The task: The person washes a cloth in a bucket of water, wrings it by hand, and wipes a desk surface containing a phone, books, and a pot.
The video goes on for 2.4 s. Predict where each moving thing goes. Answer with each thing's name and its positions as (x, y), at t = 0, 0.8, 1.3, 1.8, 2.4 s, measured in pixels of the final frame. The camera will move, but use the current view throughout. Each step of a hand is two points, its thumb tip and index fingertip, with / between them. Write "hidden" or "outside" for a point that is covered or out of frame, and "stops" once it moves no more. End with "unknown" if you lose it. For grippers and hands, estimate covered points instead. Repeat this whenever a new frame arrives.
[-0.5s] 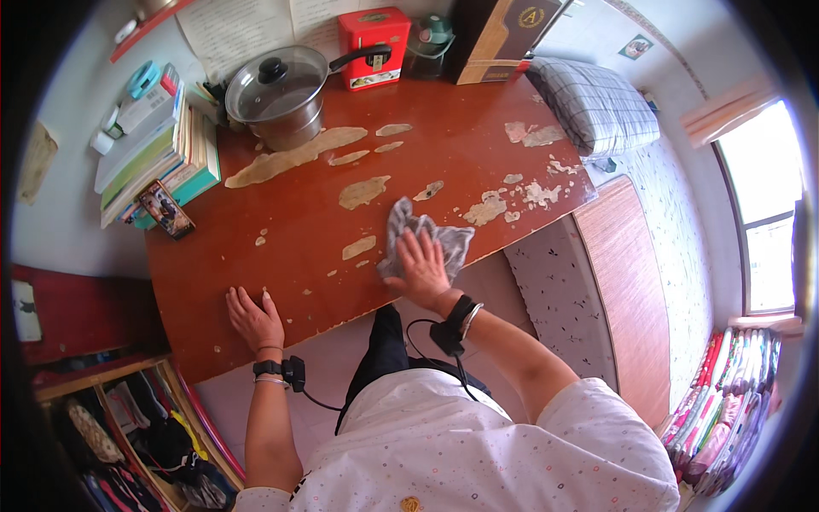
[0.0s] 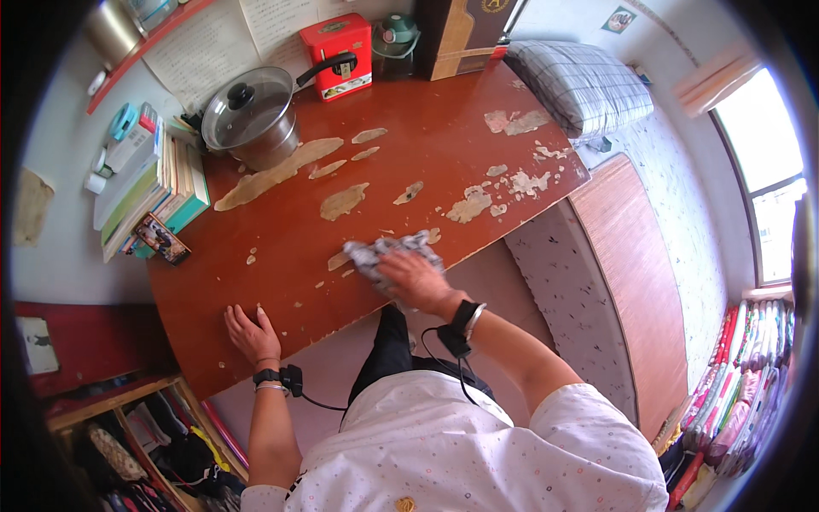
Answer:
grey checked cloth: (393, 260) (502, 181) (381, 141) (344, 130) (353, 126)
right hand: (394, 293)/(380, 265) (479, 183)/(497, 163) (354, 167)/(363, 136) (315, 135)/(308, 124) (328, 141)/(324, 119)

